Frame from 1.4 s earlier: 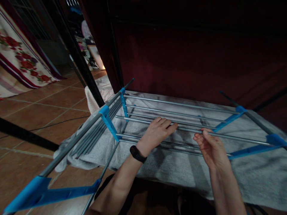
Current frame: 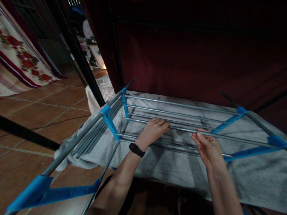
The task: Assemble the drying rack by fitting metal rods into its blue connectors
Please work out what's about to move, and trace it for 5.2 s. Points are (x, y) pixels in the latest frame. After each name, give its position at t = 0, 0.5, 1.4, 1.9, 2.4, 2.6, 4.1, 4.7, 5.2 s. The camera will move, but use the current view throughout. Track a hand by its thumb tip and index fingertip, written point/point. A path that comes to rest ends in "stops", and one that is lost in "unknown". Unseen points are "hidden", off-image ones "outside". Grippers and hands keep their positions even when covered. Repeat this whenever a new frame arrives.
grey metal rod: (186, 130) (185, 129) (185, 129) (181, 127) (181, 127) (179, 128) (175, 125) (176, 124) (178, 125)
metal drying rack with blue connectors: (180, 137) (180, 137) (180, 137) (180, 137) (180, 137) (180, 137) (171, 138) stops
left hand: (169, 130)/(169, 126) (170, 128)/(169, 125) (172, 131)/(171, 127) (171, 128)/(170, 125) (171, 129)/(172, 124) (171, 128)/(172, 124) (169, 126)/(173, 121) stops
right hand: (198, 133)/(199, 131) (200, 132)/(200, 130) (204, 134)/(203, 132) (207, 132)/(202, 130) (226, 144)/(213, 139) outside (271, 132)/(264, 139) (267, 134)/(256, 137) (265, 132)/(254, 132)

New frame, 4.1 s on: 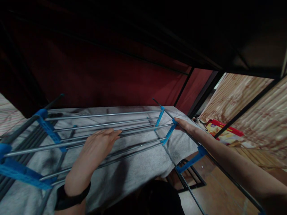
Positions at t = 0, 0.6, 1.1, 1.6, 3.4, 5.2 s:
metal drying rack with blue connectors: (123, 146) (123, 146) (125, 145) (129, 142) (127, 147) (127, 148)
left hand: (117, 137)/(121, 131) (117, 136)/(121, 132) (116, 136)/(120, 130) (118, 133)/(119, 129) (18, 123)/(30, 114) (23, 153)/(25, 130)
right hand: (174, 118)/(173, 122) (174, 119)/(171, 122) (173, 119)/(170, 120) (170, 127)/(165, 124) (168, 127)/(166, 128) unknown

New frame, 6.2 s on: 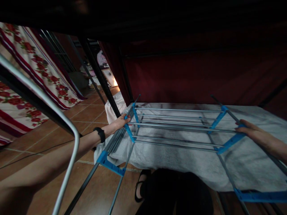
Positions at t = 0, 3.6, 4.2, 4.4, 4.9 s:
left hand: (133, 119)/(130, 118) (134, 112)/(132, 114) (138, 101)/(138, 106) stops
right hand: (236, 127)/(239, 120) (226, 120)/(223, 114) (191, 114)/(189, 112) (190, 113)/(190, 116) (190, 113)/(191, 115)

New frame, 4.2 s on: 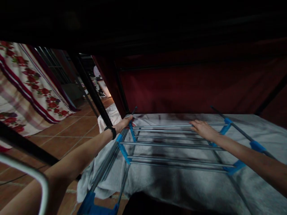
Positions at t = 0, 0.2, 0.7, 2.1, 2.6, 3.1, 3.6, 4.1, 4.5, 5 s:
left hand: (134, 116)/(135, 121) (134, 117)/(135, 121) (134, 117)/(135, 121) (137, 119)/(136, 120) (132, 115)/(135, 121) (138, 120)/(135, 122) stops
right hand: (192, 128)/(189, 126) (191, 127)/(191, 129) (192, 127)/(192, 129) (191, 127)/(191, 128) (182, 125)/(185, 128) (182, 125)/(184, 128) (182, 124)/(184, 125) (182, 124)/(184, 125) (183, 123)/(185, 124) (200, 113)/(197, 112)

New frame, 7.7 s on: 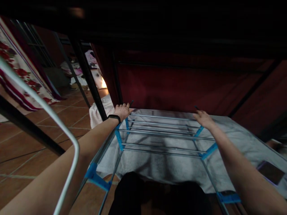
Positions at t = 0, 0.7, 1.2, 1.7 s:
left hand: (134, 109)/(129, 106) (147, 107)/(144, 100) (116, 139)/(112, 139) (116, 128)/(116, 130)
right hand: (192, 115)/(194, 112) (175, 152)/(170, 148) unknown

